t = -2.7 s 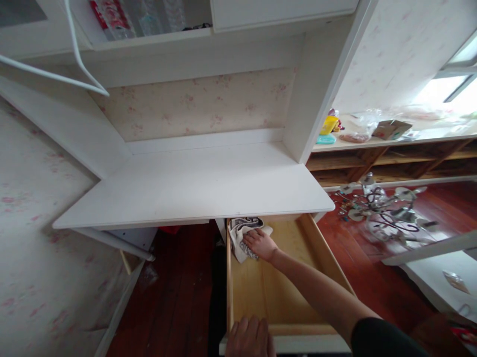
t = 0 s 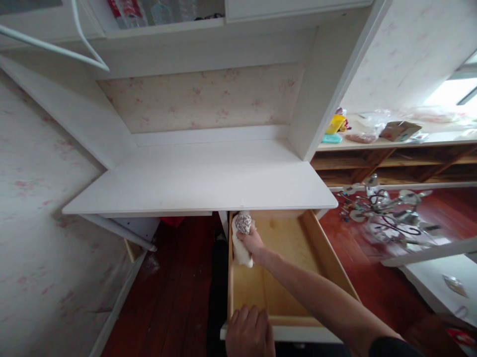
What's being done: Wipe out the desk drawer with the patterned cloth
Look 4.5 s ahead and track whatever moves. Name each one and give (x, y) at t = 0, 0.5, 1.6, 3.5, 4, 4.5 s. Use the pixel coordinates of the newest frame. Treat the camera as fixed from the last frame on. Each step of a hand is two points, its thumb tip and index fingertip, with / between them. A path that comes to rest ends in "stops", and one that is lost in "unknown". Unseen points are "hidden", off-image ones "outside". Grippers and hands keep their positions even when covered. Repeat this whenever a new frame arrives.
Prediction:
cream patterned cloth: (241, 238) (229, 248) (289, 227) (242, 237) (243, 236) (280, 227)
right hand: (238, 234)/(239, 228) (241, 264)/(229, 261) (295, 231)/(285, 228) (237, 231)/(236, 226) (255, 247)/(248, 248) (285, 234)/(281, 235)

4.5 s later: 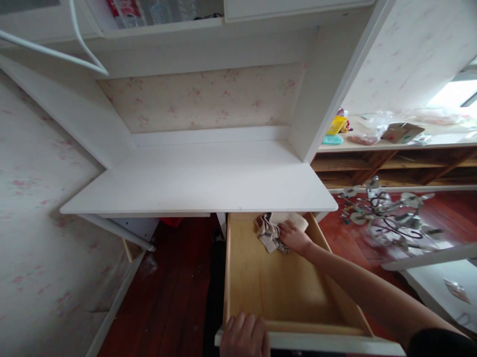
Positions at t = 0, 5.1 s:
cream patterned cloth: (278, 230) (239, 241)
right hand: (283, 238)/(279, 238) (237, 242)/(234, 236)

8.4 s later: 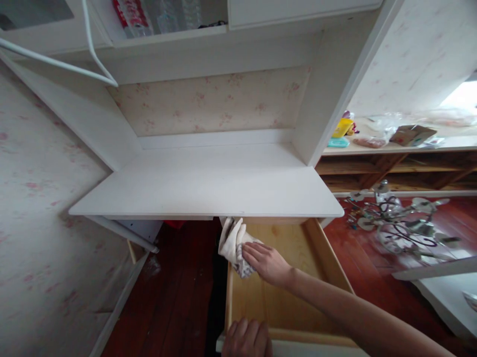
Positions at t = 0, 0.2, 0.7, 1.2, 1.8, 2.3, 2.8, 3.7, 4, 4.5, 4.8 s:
cream patterned cloth: (236, 246) (249, 248) (249, 247) (236, 256) (219, 269) (225, 237) (227, 310) (361, 305) (345, 299) (315, 235) (317, 238)
wooden desk drawer with white front: (283, 280) (284, 280) (288, 282) (289, 284) (288, 283) (288, 284) (290, 290) (292, 285) (292, 282) stops
left hand: (261, 329)/(265, 328) (262, 330)/(265, 331) (260, 335)/(265, 331) (260, 335)/(266, 335) (262, 335)/(267, 333) (260, 341)/(267, 337) (208, 344)/(217, 333) (249, 320)/(253, 313) stops
right hand: (251, 261)/(240, 254) (257, 262)/(249, 259) (250, 259)/(249, 259) unknown

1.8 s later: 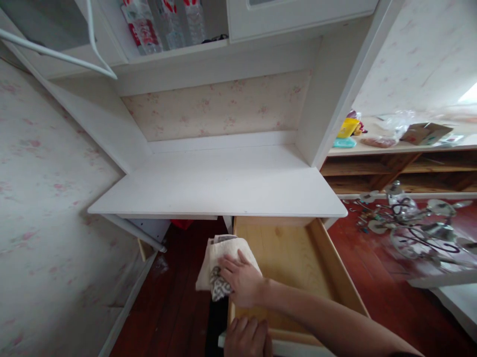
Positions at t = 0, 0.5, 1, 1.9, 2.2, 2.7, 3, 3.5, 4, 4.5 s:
cream patterned cloth: (222, 264) (228, 235) (229, 303) (362, 303) (347, 298) (318, 234) (320, 238) (347, 311) (237, 307) (239, 256)
left hand: (262, 327)/(267, 326) (260, 332)/(267, 329) (210, 329)/(219, 319) (250, 313)/(254, 307) (251, 311)/(254, 309) (251, 311)/(255, 309) (251, 313)/(256, 310) (246, 310)/(250, 300) (209, 331)/(207, 327) (232, 336)/(233, 327)
right hand: (229, 293)/(218, 276) (231, 250)/(222, 239) (238, 336)/(236, 326) outside/(369, 315) (361, 323)/(339, 294) (323, 240)/(314, 235) (324, 248)/(319, 242) (357, 335)/(348, 329) (232, 331)/(219, 308) (225, 259)/(219, 257)

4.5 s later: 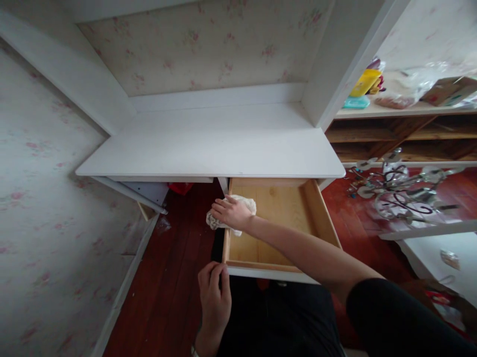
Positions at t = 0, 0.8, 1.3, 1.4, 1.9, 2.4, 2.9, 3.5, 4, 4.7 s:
cream patterned cloth: (233, 212) (241, 255) (353, 265) (367, 264) (328, 249) (327, 188) (326, 268) (244, 256) (397, 263) (351, 242)
wooden desk drawer with white front: (277, 226) (278, 227) (277, 226) (276, 224) (277, 225) (281, 227) (278, 221) (281, 221) (277, 217) (271, 190)
left hand: (224, 272)/(226, 266) (223, 272)/(218, 274) (225, 272)/(222, 268) (225, 272)/(222, 268) (226, 271)/(224, 268) (225, 272)/(225, 268) (225, 261)/(224, 259) (203, 272)/(203, 270) (242, 256)/(243, 256) (243, 188)/(245, 187)
right hand: (218, 214)/(212, 213) (264, 274)/(250, 269) (408, 305)/(363, 263) (419, 311)/(387, 264) (346, 260)/(330, 240) (346, 199)/(337, 183) (330, 293)/(307, 269) (239, 278)/(230, 271) (402, 278)/(425, 254) (363, 237)/(352, 231)

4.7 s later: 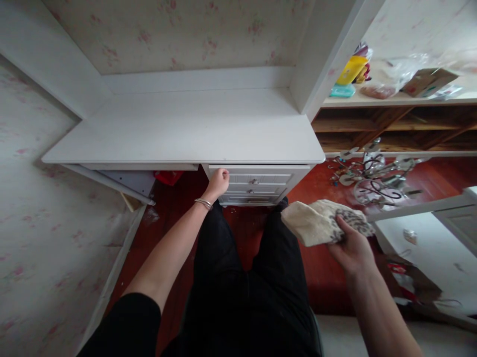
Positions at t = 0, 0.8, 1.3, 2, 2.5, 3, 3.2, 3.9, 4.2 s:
cream patterned cloth: (324, 222) (279, 178) (247, 170) (251, 185) (284, 170) (211, 173) (219, 180) (285, 172) (230, 170)
left hand: (227, 175)/(229, 174) (197, 148)/(190, 143) (197, 147)/(190, 143) unknown
right hand: (335, 217)/(326, 212) (279, 172)/(276, 168) (246, 164)/(247, 161) (253, 181)/(253, 176) (282, 168)/(282, 161) (217, 169)/(216, 166) (223, 177)/(223, 173) (285, 170)/(284, 164) (234, 166)/(233, 162)

